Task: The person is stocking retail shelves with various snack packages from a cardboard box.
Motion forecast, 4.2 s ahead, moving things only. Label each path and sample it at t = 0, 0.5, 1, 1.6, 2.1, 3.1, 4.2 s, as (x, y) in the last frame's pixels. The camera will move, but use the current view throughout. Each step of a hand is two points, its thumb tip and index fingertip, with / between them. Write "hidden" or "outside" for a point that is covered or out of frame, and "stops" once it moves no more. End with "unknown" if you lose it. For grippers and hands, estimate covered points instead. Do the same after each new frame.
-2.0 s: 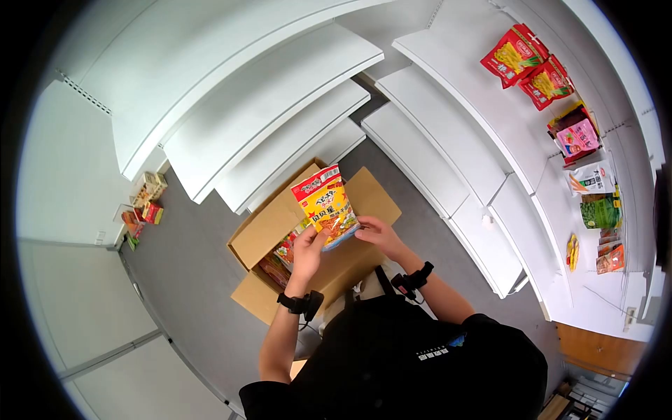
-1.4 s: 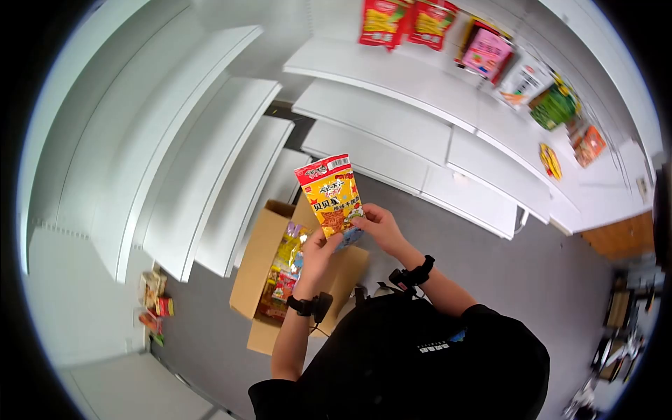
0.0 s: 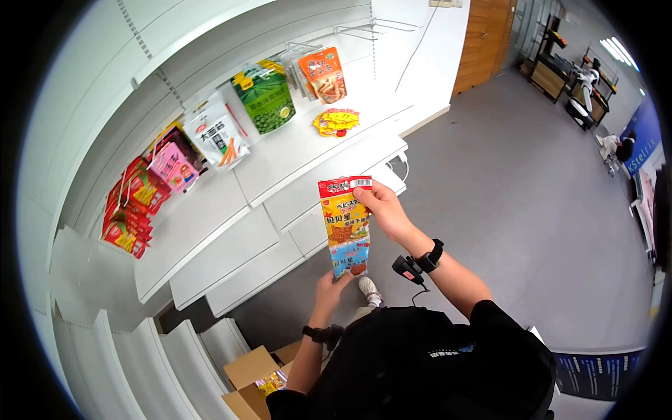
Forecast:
short yellow and blue noodle snack strip: (346, 227) (356, 161) (371, 125) (386, 77) (379, 72) (371, 58) (366, 67)
left hand: (349, 275)/(348, 272) (351, 210)/(352, 209) (362, 172)/(361, 174) (386, 118)/(385, 120) (387, 111)/(386, 113) (383, 131)/(380, 131) (370, 243)/(369, 242)
right hand: (358, 189)/(348, 189) (367, 121)/(364, 124) (383, 86)/(380, 90) (390, 43)/(386, 46) (380, 39)/(378, 42) (370, 39)/(368, 42) (386, 123)/(385, 123)

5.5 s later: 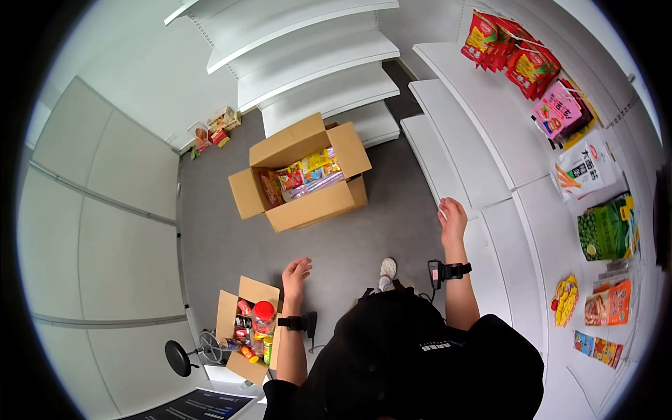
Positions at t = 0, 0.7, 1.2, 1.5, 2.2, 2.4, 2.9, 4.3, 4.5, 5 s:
yellow crab snack pouch: (316, 161) (316, 161) (316, 161) (316, 161) (316, 161) (316, 161) hidden (266, 172) (263, 172) (288, 156)
left hand: (303, 261)/(308, 259) (300, 238)/(303, 237) (275, 228)/(281, 227) (256, 203)/(262, 204) (268, 196)/(273, 198) (274, 196)/(279, 198) (287, 193)/(291, 195) (246, 171)/(244, 164) (242, 161)/(239, 149) (262, 161)/(266, 157)
right hand: (449, 200)/(447, 198) (419, 159)/(418, 159) (383, 155)/(382, 155) (356, 149)/(356, 151) (322, 161)/(320, 165) (319, 164)/(317, 168) (323, 159)/(321, 164) (285, 137)/(268, 153) (282, 135)/(265, 152) (311, 148)/(295, 159)

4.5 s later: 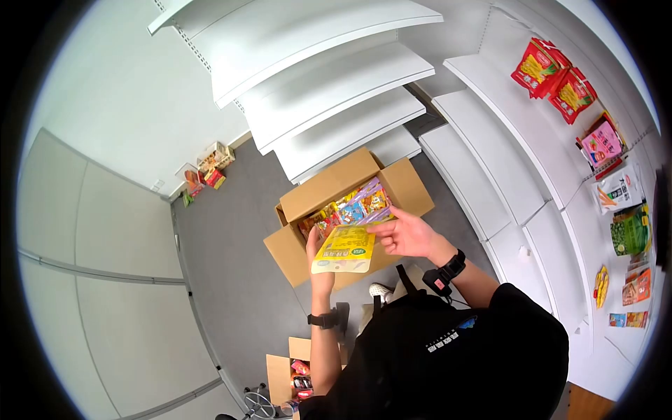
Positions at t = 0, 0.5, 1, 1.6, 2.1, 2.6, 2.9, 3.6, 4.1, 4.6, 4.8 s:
yellow crab snack pouch: (345, 248) (393, 231) (486, 287) (514, 322) (492, 386) (515, 412) (545, 407) (599, 382) (614, 372) hidden hidden
left hand: (331, 247)/(318, 228) (390, 255)/(390, 246) (484, 311)/(484, 304) (516, 354)/(515, 345) (489, 419)/(488, 409) outside outside/(538, 419) (596, 394)/(596, 389) (600, 388)/(601, 382) (598, 384)/(600, 378) (598, 383)/(601, 376)
right hand: (392, 208)/(369, 233) (450, 229)/(431, 245) (518, 316)/(512, 316) (530, 354)/(525, 354) (505, 407)/(500, 399) outside outside (592, 398)/(594, 392) (607, 385)/(608, 379) unknown

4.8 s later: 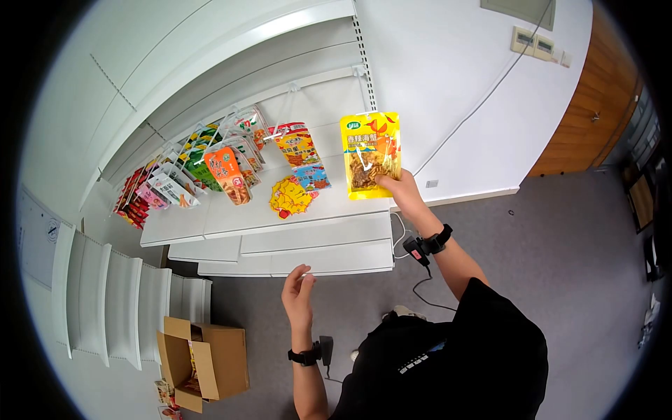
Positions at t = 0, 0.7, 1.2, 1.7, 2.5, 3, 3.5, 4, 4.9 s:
yellow crab snack pouch: (372, 155) (371, 138) (371, 126) stops
left hand: (309, 277)/(304, 267) (300, 283)/(296, 273) (279, 304)/(276, 295) (246, 337)/(246, 330) (225, 408)/(227, 404) (201, 408)/(204, 406) (193, 406)/(195, 404) (184, 403)/(187, 401) (174, 409)/(177, 407)
right hand: (379, 177)/(374, 173) (378, 156)/(375, 153) (387, 152)/(389, 152) (357, 227)/(354, 228) (250, 306)/(254, 308) (208, 313)/(210, 314) (187, 312)/(190, 314) (180, 314)/(182, 316) (170, 347)/(172, 350)

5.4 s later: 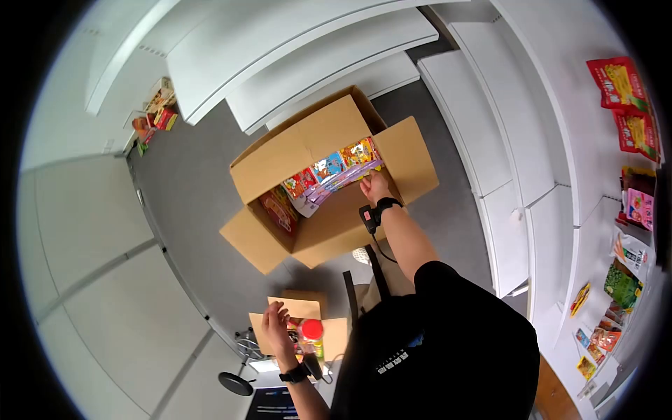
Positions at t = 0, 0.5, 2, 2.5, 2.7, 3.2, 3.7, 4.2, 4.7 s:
long multicolor noodle snack strip: (327, 168) (338, 174) (343, 257) (385, 373) (408, 396) outside outside (525, 400) (549, 386)
left hand: (272, 307)/(277, 303) (275, 282)/(281, 279) (264, 345)/(269, 335) (291, 348)/(298, 338) (310, 351)/(315, 341) (456, 394)/(468, 377) (510, 402)/(517, 394) (527, 395)/(530, 390) (547, 385)/(547, 380)
right hand: (372, 172)/(369, 170) (368, 156)/(369, 154) (364, 254)/(357, 250) (429, 362)/(413, 356) (456, 382)/(442, 376) outside outside (525, 403)/(530, 395) (540, 393)/(542, 387)

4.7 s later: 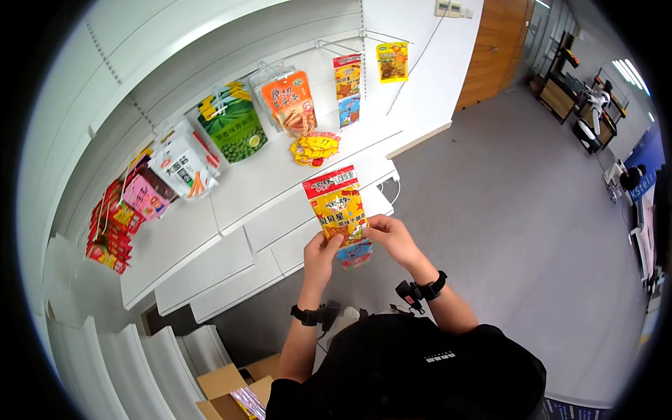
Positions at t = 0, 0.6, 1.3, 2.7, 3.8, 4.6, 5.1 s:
long multicolor noodle snack strip: (343, 223) (393, 182) (405, 156) (360, 105) (352, 107) stops
left hand: (338, 234)/(340, 229) (396, 179)/(396, 177) (415, 155)/(413, 153) (357, 96)/(357, 99) (355, 166)/(353, 168) (332, 290)/(331, 286) (362, 369)/(360, 364)
right hand: (366, 230)/(362, 226) (419, 176)/(414, 176) (434, 151)/(428, 151) (364, 61)/(361, 62) (372, 78)/(367, 82) (344, 151)/(343, 154) (297, 243)/(298, 245)

